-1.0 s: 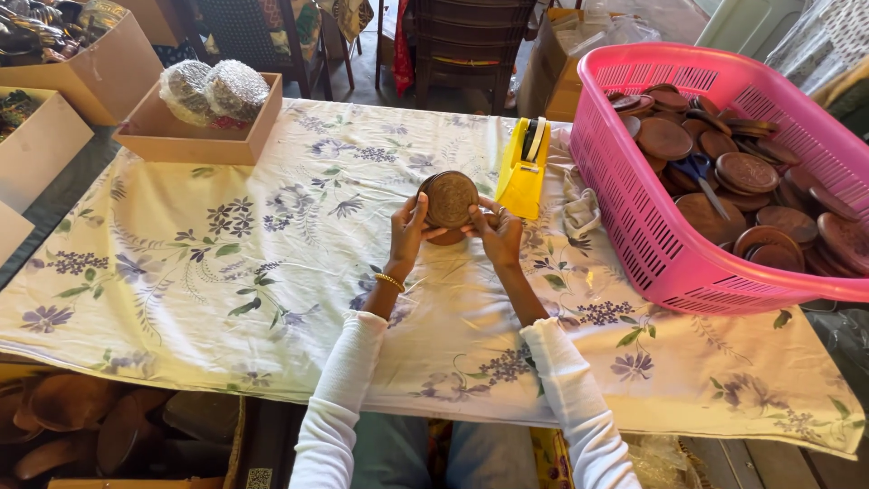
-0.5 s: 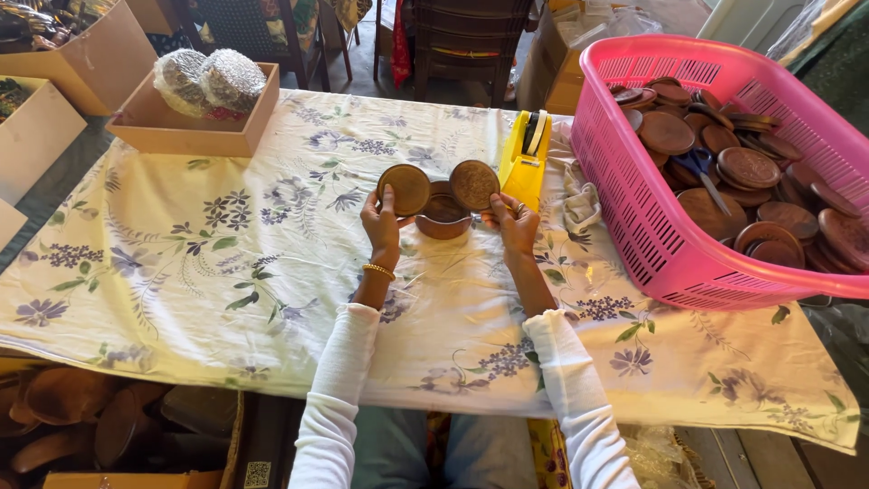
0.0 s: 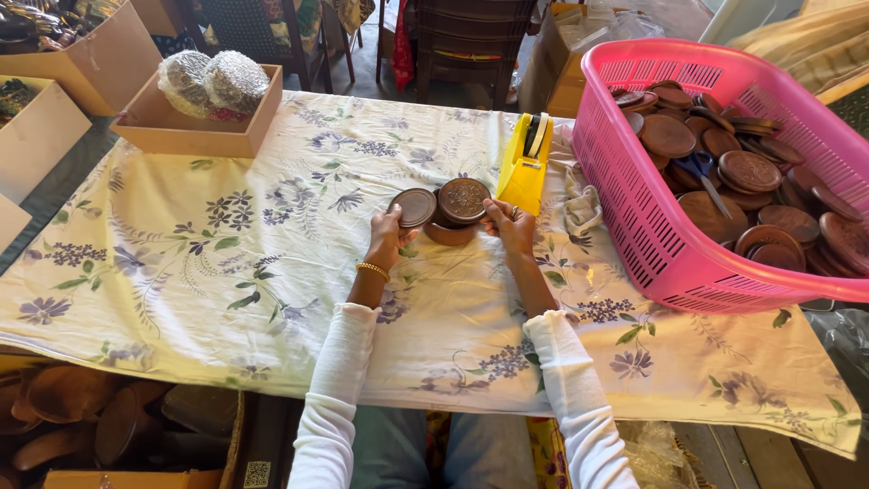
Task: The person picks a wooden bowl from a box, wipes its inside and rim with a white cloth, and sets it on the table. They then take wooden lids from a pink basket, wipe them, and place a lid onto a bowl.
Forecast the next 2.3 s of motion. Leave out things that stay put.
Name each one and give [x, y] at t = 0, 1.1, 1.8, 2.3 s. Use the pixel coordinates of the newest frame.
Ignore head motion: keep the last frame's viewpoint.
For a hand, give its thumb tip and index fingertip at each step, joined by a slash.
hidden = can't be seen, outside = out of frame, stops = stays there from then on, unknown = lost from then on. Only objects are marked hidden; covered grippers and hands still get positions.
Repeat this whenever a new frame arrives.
carved round wooden lid: [463, 200] [454, 216] hidden hidden
plain round wooden lid: [413, 208] [432, 209] [452, 212] [452, 212]
left hand: [396, 204]/[402, 209] [424, 200]/[421, 192] [434, 208]/[426, 203] [433, 206]/[426, 205]
right hand: [489, 201]/[485, 203] [468, 211]/[472, 202] [479, 209]/[481, 210] [476, 203]/[483, 218]

